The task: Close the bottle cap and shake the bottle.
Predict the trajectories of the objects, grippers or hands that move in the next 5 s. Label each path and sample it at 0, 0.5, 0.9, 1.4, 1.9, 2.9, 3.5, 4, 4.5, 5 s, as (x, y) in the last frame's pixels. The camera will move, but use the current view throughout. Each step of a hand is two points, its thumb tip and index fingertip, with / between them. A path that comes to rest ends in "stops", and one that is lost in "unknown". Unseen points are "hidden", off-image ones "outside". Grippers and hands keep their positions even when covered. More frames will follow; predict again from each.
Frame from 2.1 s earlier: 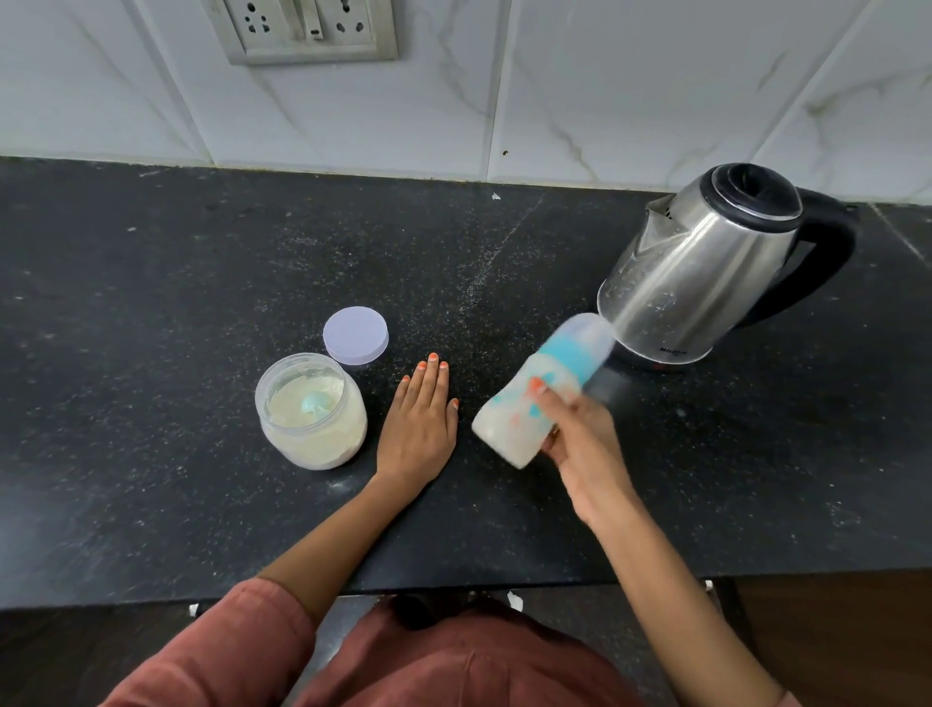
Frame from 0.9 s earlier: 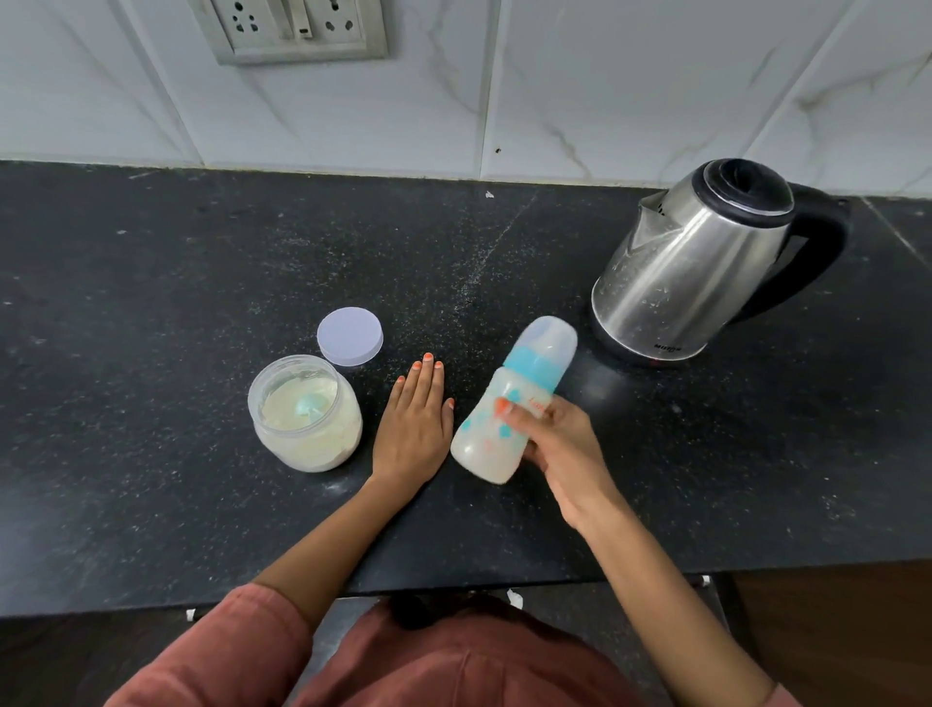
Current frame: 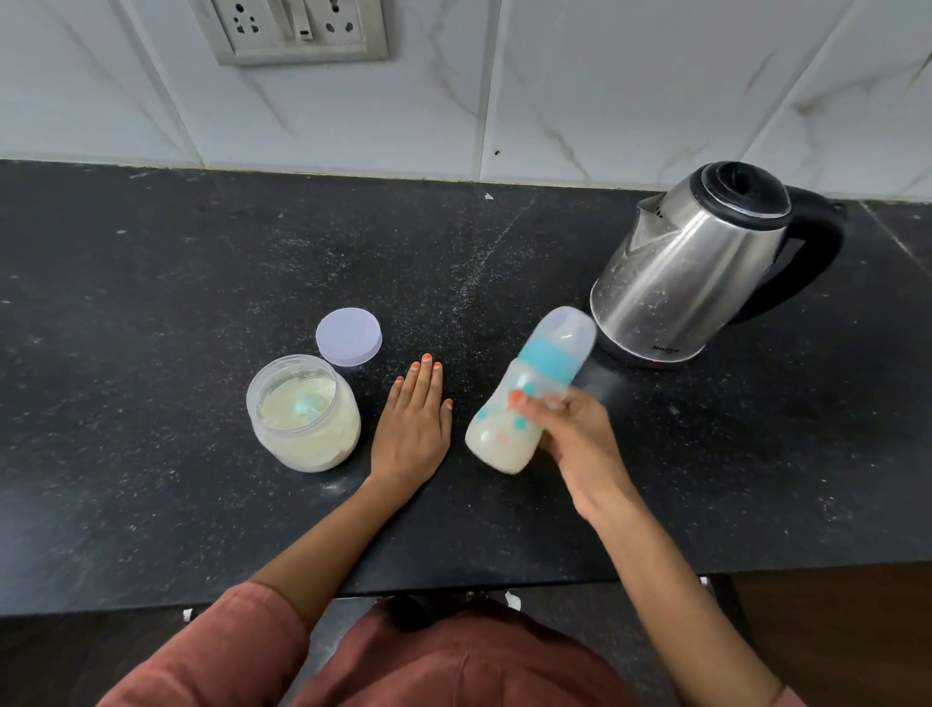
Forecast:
baby bottle with blue collar and clear cap: (530, 391) (566, 370) (579, 367) (557, 375) (518, 409) (583, 366) (513, 403) (569, 373) (568, 374) (530, 405)
right hand: (510, 394)/(518, 372) (550, 358)/(560, 345) (565, 355)/(573, 341) (540, 367)/(548, 352) (499, 413)/(506, 390) (561, 355)/(574, 342) (489, 414)/(499, 390) (553, 366)/(560, 351) (551, 365)/(558, 351) (510, 406)/(514, 384)

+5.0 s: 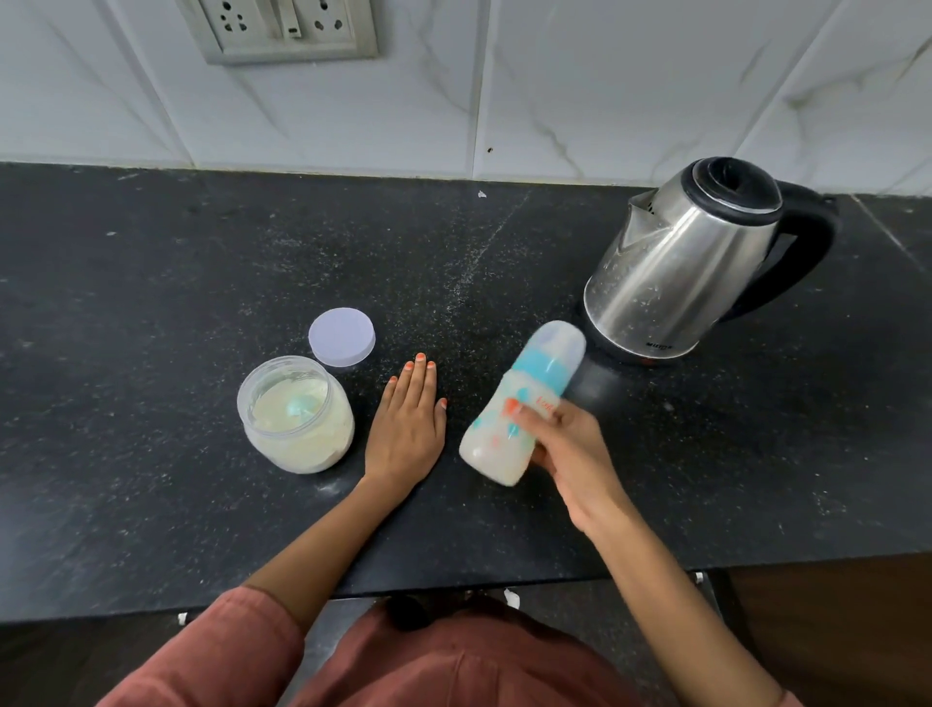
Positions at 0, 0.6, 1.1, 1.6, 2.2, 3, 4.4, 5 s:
baby bottle with blue collar and clear cap: (523, 404) (554, 371) (568, 367) (528, 389) (518, 404) (514, 410) (563, 372) (496, 432)
right hand: (503, 405)/(507, 383) (542, 360)/(546, 348) (555, 353)/(556, 342) (513, 382)/(516, 369) (503, 402)/(507, 387) (495, 411)/(501, 388) (544, 362)/(551, 348) (476, 446)/(478, 420)

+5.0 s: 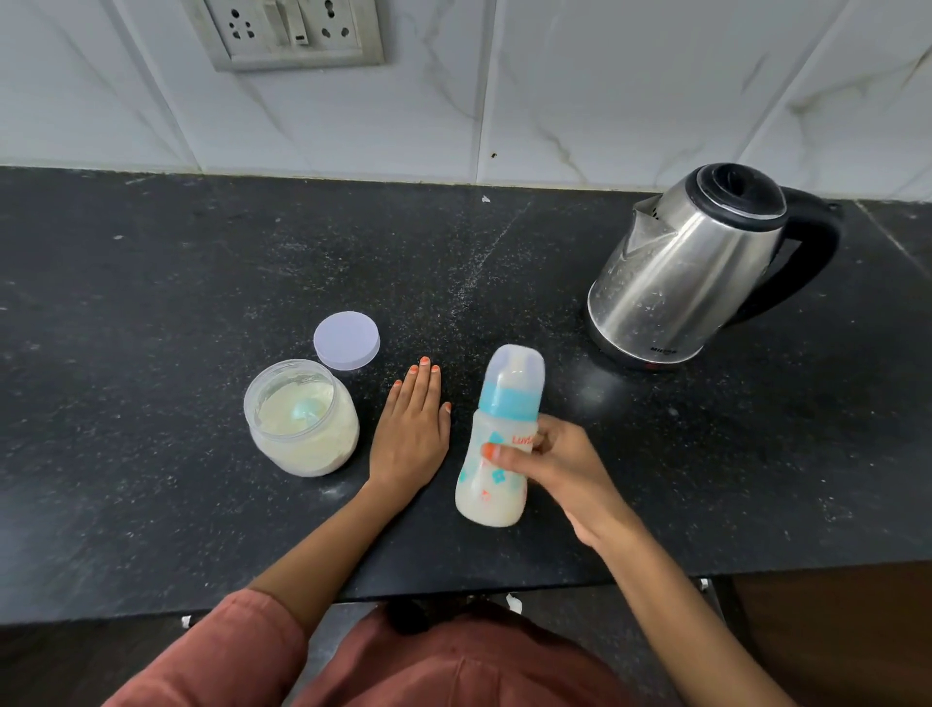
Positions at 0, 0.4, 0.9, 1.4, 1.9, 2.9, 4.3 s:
baby bottle with blue collar and clear cap: (501, 436) (494, 442) (513, 416) (553, 386) (564, 381) (551, 421) (518, 431)
right hand: (481, 450)/(483, 424) (476, 453)/(478, 429) (496, 419)/(500, 401) (535, 377)/(543, 363) (534, 378)/(549, 364) (573, 399)/(527, 388) (495, 449)/(507, 419)

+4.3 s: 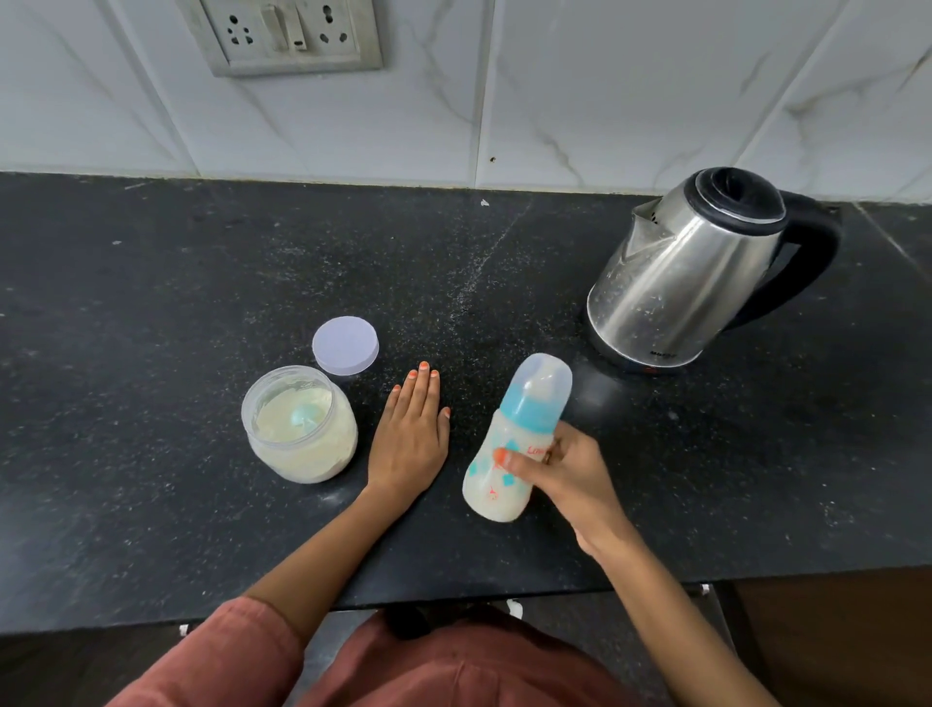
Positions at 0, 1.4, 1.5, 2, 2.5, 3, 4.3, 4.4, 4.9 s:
baby bottle with blue collar and clear cap: (517, 437) (578, 391) (522, 427) (513, 441) (563, 399) (581, 387) (538, 416) (505, 451) (526, 421)
right hand: (495, 456)/(506, 425) (552, 384)/(567, 365) (497, 431)/(507, 406) (488, 459)/(498, 426) (540, 397)/(549, 374) (552, 383)/(568, 363) (512, 415)/(523, 391) (482, 469)/(488, 437) (498, 432)/(513, 403)

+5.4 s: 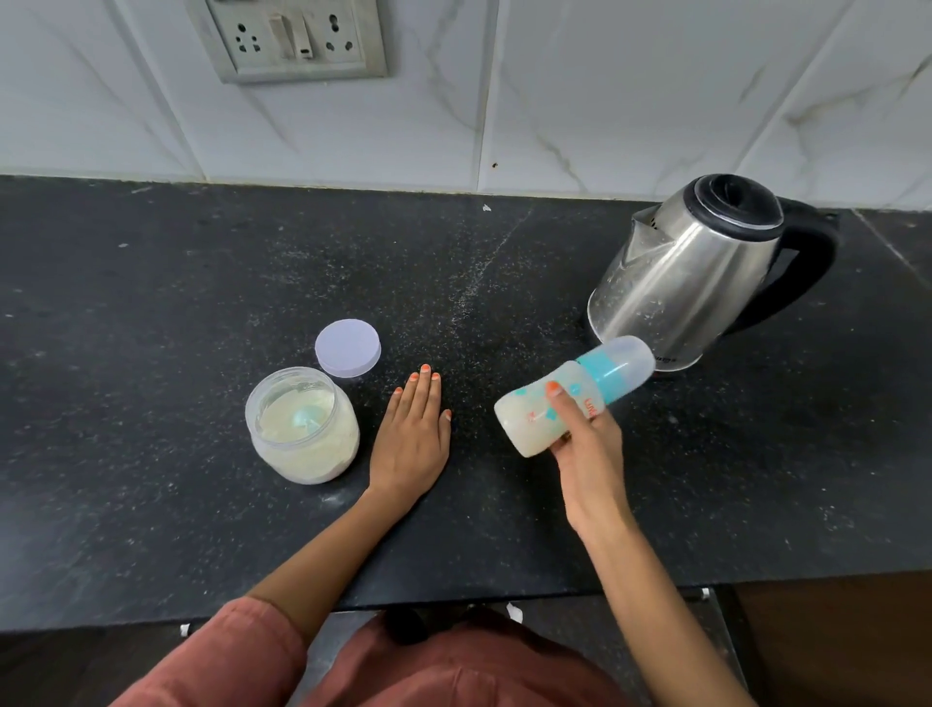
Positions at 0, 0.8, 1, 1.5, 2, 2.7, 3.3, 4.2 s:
baby bottle with blue collar and clear cap: (574, 395) (568, 391) (504, 438) (542, 402) (575, 386) (549, 395) (500, 434) (525, 410)
right hand: (542, 392)/(558, 372) (537, 388)/(553, 367) (481, 460)/(489, 423) (516, 407)/(530, 383) (541, 387)/(560, 364) (521, 403)/(535, 378) (476, 452)/(483, 420) (502, 422)/(512, 393)

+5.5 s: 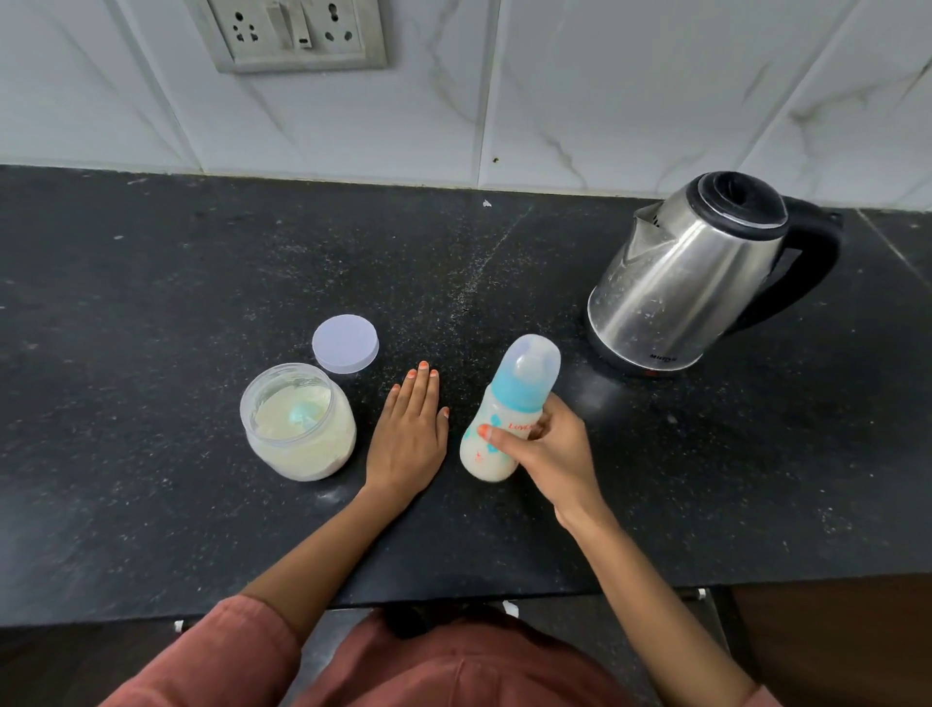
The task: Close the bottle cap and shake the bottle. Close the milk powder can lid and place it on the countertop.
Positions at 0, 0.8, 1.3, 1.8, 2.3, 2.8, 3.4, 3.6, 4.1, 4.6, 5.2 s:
baby bottle with blue collar and clear cap: (510, 410) (518, 283) stops
round lavender lid: (345, 343) (345, 343) (345, 343) (345, 343) (345, 343) (345, 343) (347, 340) (346, 334) (283, 391) (285, 406) (287, 404)
left hand: (444, 408)/(429, 378) (441, 410)/(428, 383) (441, 410)/(429, 384) (447, 405)/(432, 368) (449, 386)/(435, 335) (330, 404)/(284, 316) (316, 458)/(292, 361) (318, 455)/(298, 368) (315, 454)/(289, 365) (307, 461)/(283, 374) (308, 460)/(288, 376)
right hand: (480, 433)/(502, 392) (492, 300)/(527, 270) (493, 303)/(530, 274) (517, 347)/(544, 315) (466, 352)/(467, 330) (346, 353)/(359, 315) (327, 369)/(330, 308) (331, 360)/(331, 298) (273, 433)/(238, 344) (262, 443)/(250, 355) (279, 442)/(238, 365)

